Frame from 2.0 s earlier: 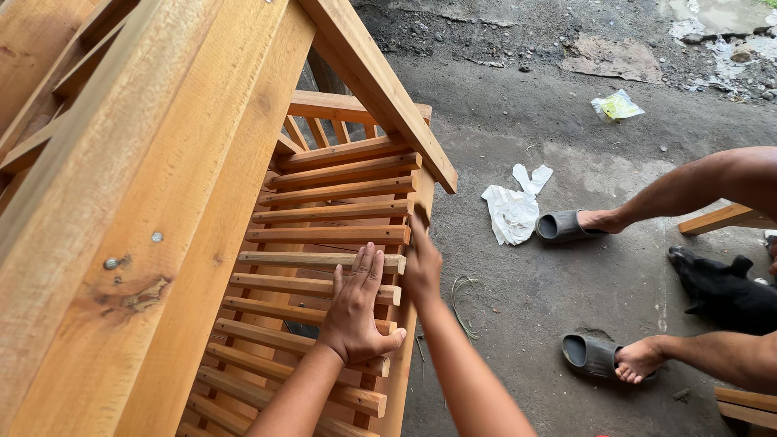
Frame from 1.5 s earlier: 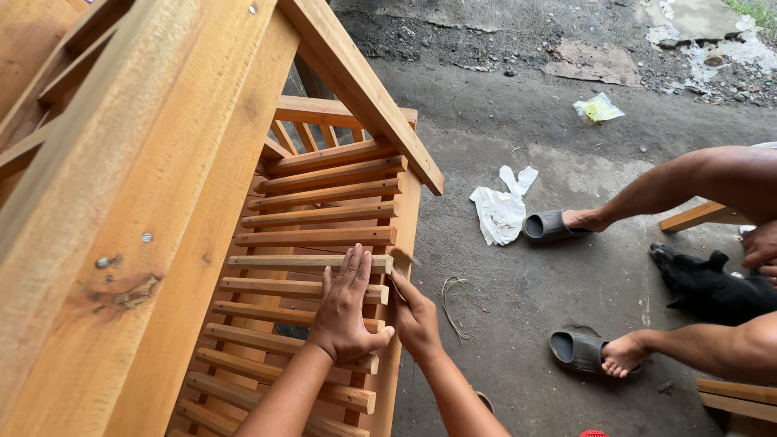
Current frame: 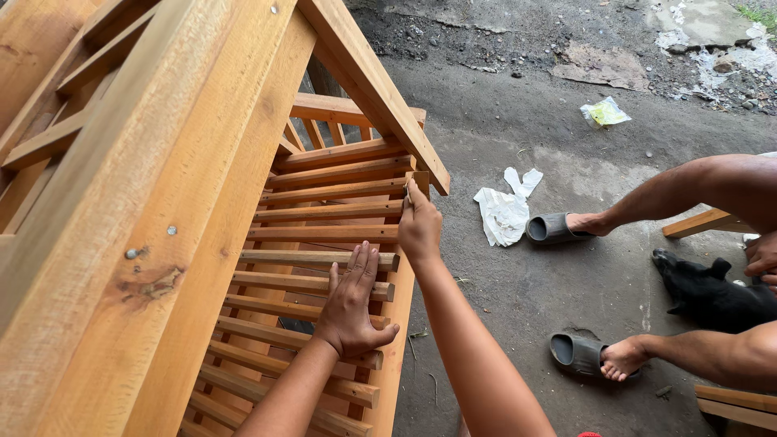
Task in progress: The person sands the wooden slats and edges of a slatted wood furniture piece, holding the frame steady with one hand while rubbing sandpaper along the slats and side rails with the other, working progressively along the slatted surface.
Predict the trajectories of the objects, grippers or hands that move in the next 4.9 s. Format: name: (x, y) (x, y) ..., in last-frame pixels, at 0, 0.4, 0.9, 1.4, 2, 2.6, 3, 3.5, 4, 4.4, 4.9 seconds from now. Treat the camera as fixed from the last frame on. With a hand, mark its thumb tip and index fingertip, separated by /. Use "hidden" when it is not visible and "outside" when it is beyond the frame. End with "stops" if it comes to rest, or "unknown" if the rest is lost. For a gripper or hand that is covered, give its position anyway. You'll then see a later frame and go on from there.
folded piece of sandpaper: (418, 185) (415, 179) (421, 185) (415, 178) (416, 182) (413, 210) (412, 154) (404, 174) (414, 157) stops
right hand: (408, 190)/(411, 174) (409, 191)/(409, 176) (402, 192)/(402, 170) (408, 195)/(403, 171) (410, 187)/(409, 173) (422, 195)/(416, 182) (413, 176)/(409, 151) (410, 187)/(401, 166) (412, 176)/(408, 153) (412, 166)/(409, 147) (416, 172)/(406, 153)

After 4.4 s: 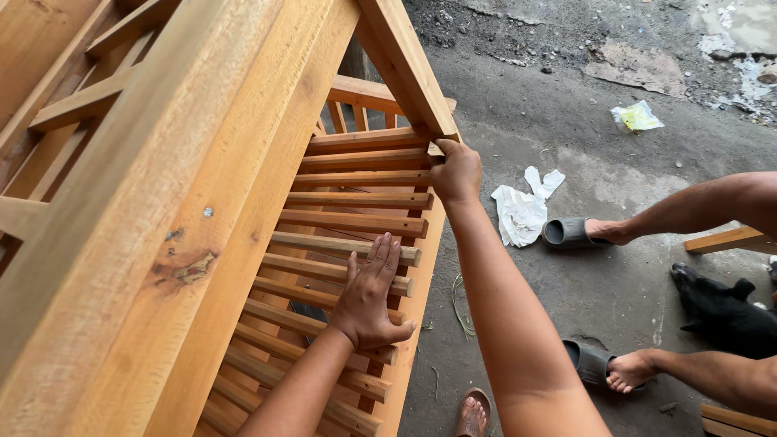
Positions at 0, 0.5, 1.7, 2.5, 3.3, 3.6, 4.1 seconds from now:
folded piece of sandpaper: (439, 146) (439, 151) (446, 153) (443, 159) (454, 218) (430, 206) (432, 199)
right hand: (438, 158)/(437, 138) (442, 164)/(434, 143) (450, 168)/(446, 143) (444, 171)/(439, 144) (455, 219)/(458, 198) (434, 223)/(433, 190) (439, 212)/(429, 185)

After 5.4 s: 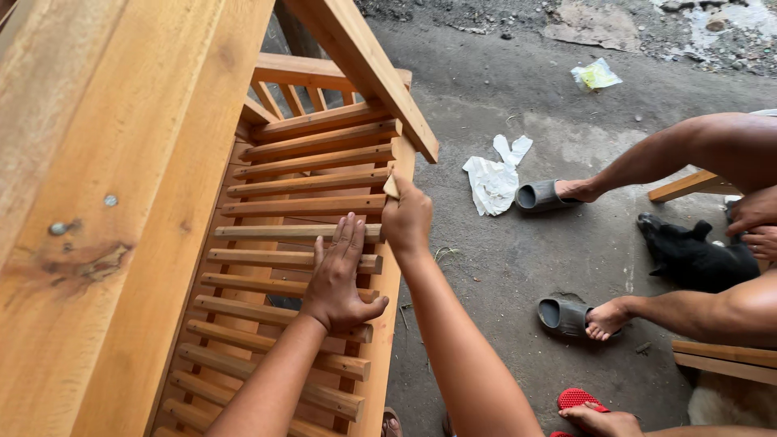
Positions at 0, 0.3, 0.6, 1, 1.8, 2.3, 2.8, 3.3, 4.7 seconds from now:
folded piece of sandpaper: (392, 186) (386, 182) (384, 182) (387, 178) (400, 183) (403, 182) (402, 176) (428, 190) (406, 182)
right hand: (397, 193)/(393, 168) (394, 195)/(391, 167) (392, 191)/(386, 166) (389, 182)/(383, 169) (389, 185)/(390, 180) (392, 175)/(392, 171) (391, 172)/(389, 166) (425, 188)/(423, 179) (387, 183)/(391, 168)

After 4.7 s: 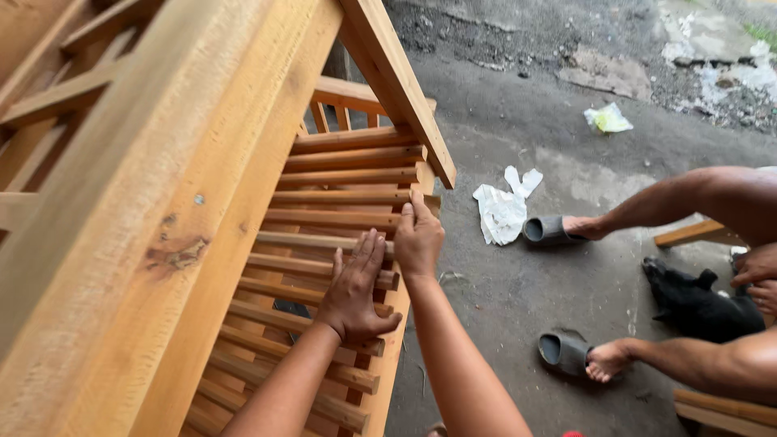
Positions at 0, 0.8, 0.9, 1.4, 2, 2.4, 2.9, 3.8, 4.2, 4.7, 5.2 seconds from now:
folded piece of sandpaper: (427, 202) (424, 223) (424, 222) (423, 214) (410, 202) (415, 194) (413, 194) hidden hidden (409, 234) (398, 227)
right hand: (410, 200)/(414, 187) (428, 209)/(426, 198) (423, 199)/(424, 188) (430, 186)/(432, 188) (408, 201)/(414, 188) (415, 199)/(409, 207) (411, 195)/(414, 188) (404, 223)/(407, 209) (409, 221)/(412, 207) (408, 235)/(409, 229) (393, 230)/(395, 227)

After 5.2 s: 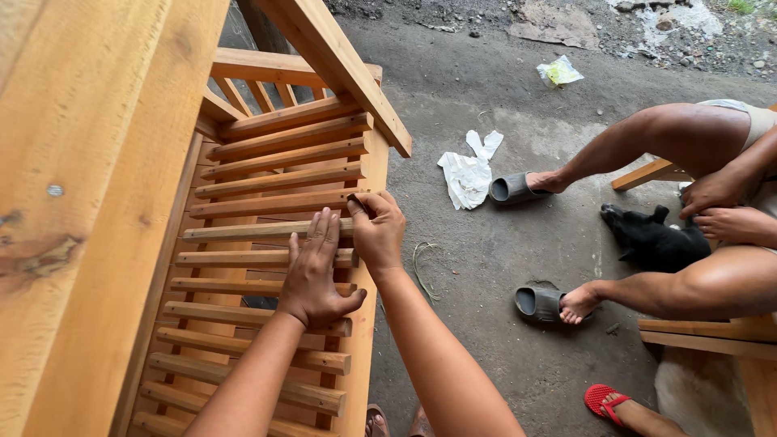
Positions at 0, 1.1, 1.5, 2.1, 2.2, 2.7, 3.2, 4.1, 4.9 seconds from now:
folded piece of sandpaper: (358, 202) (368, 190) (370, 199) (370, 186) (369, 196) (372, 190) (368, 203) (375, 192) (369, 190)
right hand: (353, 205)/(355, 202) (364, 193)/(365, 195) (372, 203)/(371, 196) (371, 193)/(371, 192) (369, 195)/(369, 193) (370, 194)/(370, 193) (369, 194)/(369, 193) (376, 189)/(373, 194) (368, 184)/(369, 184)

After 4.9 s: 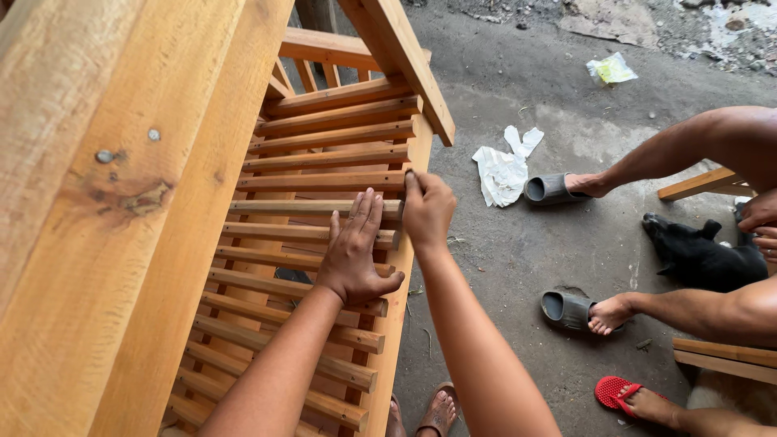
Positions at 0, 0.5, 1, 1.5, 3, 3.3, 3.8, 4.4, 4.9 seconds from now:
folded piece of sandpaper: (409, 176) (406, 168) (412, 195) (400, 214) (406, 233) (404, 211) (448, 243) (421, 221) (397, 200)
right hand: (409, 169)/(410, 170) (410, 171)/(410, 164) (407, 190)/(411, 190) (406, 188)/(409, 195) (406, 219)/(400, 195) (411, 208)/(401, 190) (410, 213)/(401, 191) (418, 218)/(413, 195) (405, 204)/(399, 197)

